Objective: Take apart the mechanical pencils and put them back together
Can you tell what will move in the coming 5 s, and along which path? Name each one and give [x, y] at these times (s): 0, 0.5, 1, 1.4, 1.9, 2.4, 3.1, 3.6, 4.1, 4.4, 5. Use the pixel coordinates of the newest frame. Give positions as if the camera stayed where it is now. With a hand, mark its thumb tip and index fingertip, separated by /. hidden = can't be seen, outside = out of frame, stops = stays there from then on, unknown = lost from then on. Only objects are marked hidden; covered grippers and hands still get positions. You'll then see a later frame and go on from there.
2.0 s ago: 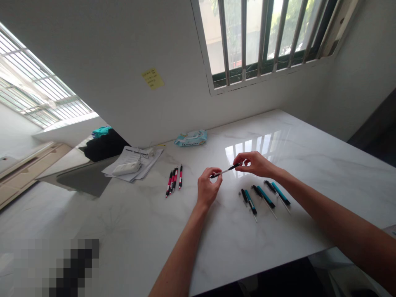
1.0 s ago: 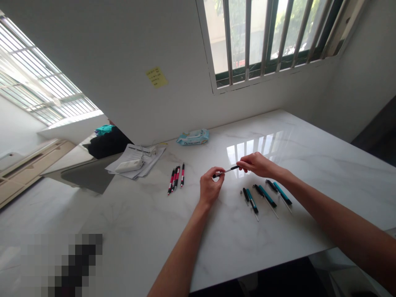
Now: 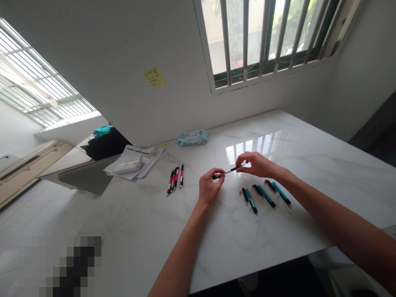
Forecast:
white mechanical pencil with black grip: [226, 172] [226, 174] [227, 170] [218, 167] [185, 168] [185, 172] [183, 175] stops
black pencil grip section: [244, 195] [244, 195] [244, 195] [244, 195] [244, 195] [244, 195] [233, 174] [219, 173] [220, 173] stops
small metal pencil tip: [240, 192] [240, 192] [240, 192] [240, 192] [240, 192] [240, 192] [240, 192] [236, 180] [231, 168] [228, 171] [229, 172]
left hand: [224, 175]/[226, 174] [225, 176]/[227, 175] [225, 177]/[227, 169] [214, 173]/[216, 165] [186, 176]/[191, 174] [186, 178]/[185, 174] [225, 174]/[220, 170] [225, 174]/[219, 174] [224, 173]/[223, 172] [227, 175]/[225, 174] [227, 176]/[226, 175]
right hand: [235, 171]/[237, 168] [235, 165]/[241, 175] [234, 160]/[236, 167] [235, 160]/[234, 163] [238, 165]/[236, 166] [241, 187]/[233, 178] [236, 182]/[224, 169] [237, 195]/[242, 188] [232, 169]/[232, 167] [229, 174]/[229, 170] [230, 174]/[229, 172]

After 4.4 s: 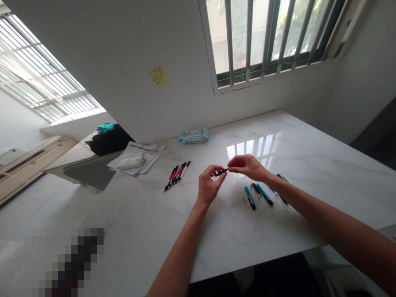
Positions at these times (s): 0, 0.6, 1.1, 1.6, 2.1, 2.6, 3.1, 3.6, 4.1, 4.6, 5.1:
black pencil grip section: [222, 172] [222, 173] [222, 173] [221, 169] [223, 168] [232, 174] [226, 170] [234, 176] [233, 176] stops
teal pencil barrel: [250, 198] [250, 198] [250, 198] [250, 198] [248, 197] [239, 187] [232, 178] [236, 182] [237, 185] [234, 179] [232, 179]
thin pencil lead tube: [252, 209] [252, 209] [252, 209] [252, 209] [252, 209] [252, 209] [252, 209] [252, 209] [252, 209] [246, 197] [241, 193]
left hand: [226, 173]/[225, 171] [226, 173]/[225, 172] [227, 174]/[226, 173] [227, 171]/[226, 169] [229, 172]/[229, 170] [239, 181]/[240, 180] [233, 176]/[232, 174] [240, 183]/[239, 179] [242, 186]/[242, 182] [238, 181]/[236, 176] [236, 179]/[235, 175]
right hand: [228, 171]/[228, 168] [229, 171]/[228, 170] [229, 172]/[230, 173] [228, 175]/[229, 180] [256, 212]/[238, 184] [242, 196]/[230, 176] [250, 208]/[249, 204] [248, 184]/[244, 180] [244, 178]/[241, 178] [251, 204]/[255, 204] [252, 195]/[253, 197]

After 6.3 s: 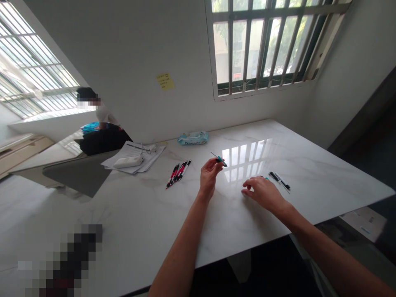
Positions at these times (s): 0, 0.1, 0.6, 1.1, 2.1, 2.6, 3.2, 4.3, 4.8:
black pencil grip section: hidden hidden [227, 167] [228, 169] [231, 169] [231, 170] [232, 163] [236, 159] [233, 162]
teal pencil barrel: [222, 161] [223, 162] [230, 171] [231, 173] [231, 173] [231, 173] [232, 173] [217, 168] [219, 169]
thin pencil lead tube: [214, 154] [215, 154] [231, 155] [235, 157] [242, 155] [241, 158] hidden [231, 159] [232, 161]
small pencil spring: [244, 195] [244, 195] [244, 195] [235, 174] [243, 149] hidden hidden hidden hidden
left hand: [224, 163]/[222, 160] [224, 164]/[223, 161] [233, 170]/[231, 170] [234, 172]/[232, 171] [236, 173]/[234, 173] [236, 173]/[234, 173] [236, 173]/[234, 173] [217, 170]/[218, 168] [219, 170]/[222, 168]
right hand: [244, 189]/[244, 189] [244, 192]/[244, 194] [251, 186]/[250, 188] [236, 176]/[237, 178] [243, 151]/[243, 149] [238, 157]/[237, 153] [235, 162]/[234, 160] [239, 158]/[236, 157] [235, 163]/[233, 161]

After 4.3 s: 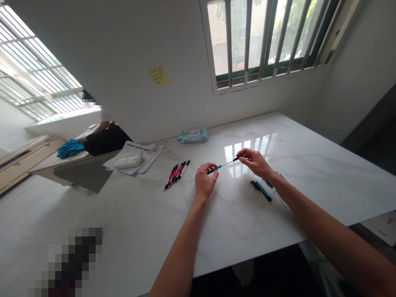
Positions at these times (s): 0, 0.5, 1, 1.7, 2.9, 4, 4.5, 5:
black pencil grip section: [236, 159] [233, 163] [232, 167] [233, 167] [233, 169] [230, 172] [229, 174] [187, 164]
teal pencil barrel: [215, 169] [218, 170] [222, 169] [222, 170] [222, 170] [218, 174] [221, 178] [184, 171]
left hand: [215, 171]/[217, 169] [218, 171]/[221, 169] [222, 171]/[224, 169] [222, 171]/[224, 169] [223, 172]/[224, 170] [225, 171]/[222, 162] [225, 178]/[228, 175] [184, 174]/[186, 171]
right hand: [238, 158]/[236, 157] [235, 164]/[232, 162] [234, 164]/[236, 172] [235, 165]/[237, 170] [234, 170]/[236, 170] [231, 170]/[237, 176] [230, 169]/[232, 171] [237, 160]/[236, 160]

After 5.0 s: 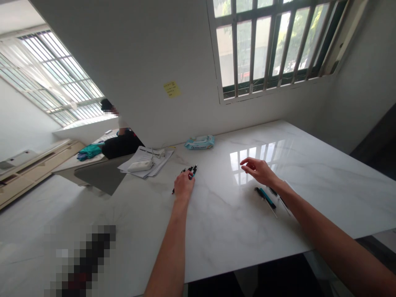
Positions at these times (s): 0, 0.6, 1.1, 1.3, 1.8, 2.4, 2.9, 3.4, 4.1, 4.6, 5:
black pencil grip section: [259, 192] [259, 192] [259, 184] [244, 189] [231, 183] [233, 184] [235, 186] [235, 187] [231, 181] [233, 182] [237, 185]
teal pencil barrel: [268, 198] [268, 198] [268, 198] [268, 198] [268, 198] [268, 198] [268, 198] [268, 198] [268, 198] [264, 189] [245, 195]
small metal pencil tip: hidden [255, 190] [255, 190] [255, 190] [247, 186] [238, 182] [240, 185] [241, 186] [237, 185] [237, 184] hidden
left hand: [191, 178]/[193, 176] [200, 171]/[202, 169] [241, 186]/[240, 184] [246, 190]/[240, 186] [234, 186]/[231, 184] [236, 187]/[235, 185] [237, 188]/[237, 186] [237, 189]/[238, 186] [234, 183]/[231, 177] [239, 187]/[234, 181] [245, 192]/[239, 185]
right hand: [242, 166]/[241, 166] [265, 198]/[251, 181] [262, 192]/[250, 178] [248, 196]/[238, 182] [255, 187]/[254, 187] [240, 184]/[238, 181] [241, 180]/[244, 188] [243, 186]/[247, 191] [260, 184]/[261, 185] [266, 190]/[265, 186] [244, 195]/[246, 193]

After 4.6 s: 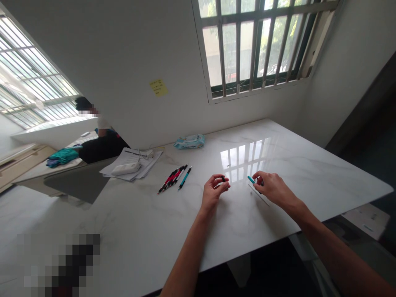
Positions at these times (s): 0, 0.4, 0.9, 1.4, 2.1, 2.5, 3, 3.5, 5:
black pencil grip section: [224, 178] [228, 181] [228, 179] [231, 182] hidden hidden hidden hidden hidden
teal pencil barrel: [253, 182] [235, 188] [233, 188] [233, 189] [233, 190] [231, 184] [223, 182] [222, 183] [219, 183]
thin pencil lead tube: [259, 195] [259, 195] [259, 195] [259, 195] [259, 195] [259, 195] hidden hidden [245, 200]
left hand: [230, 183]/[225, 178] [236, 187]/[230, 181] [234, 185]/[232, 181] [235, 187]/[233, 182] [237, 189]/[236, 184] [234, 185]/[232, 181] [225, 180]/[223, 176] stops
right hand: [255, 184]/[254, 181] [235, 190]/[237, 188] [256, 191]/[255, 190] [247, 182]/[245, 182] [237, 181]/[235, 184] [250, 181]/[251, 184] [240, 201]/[236, 188] [233, 189]/[232, 188] [254, 202]/[248, 198]

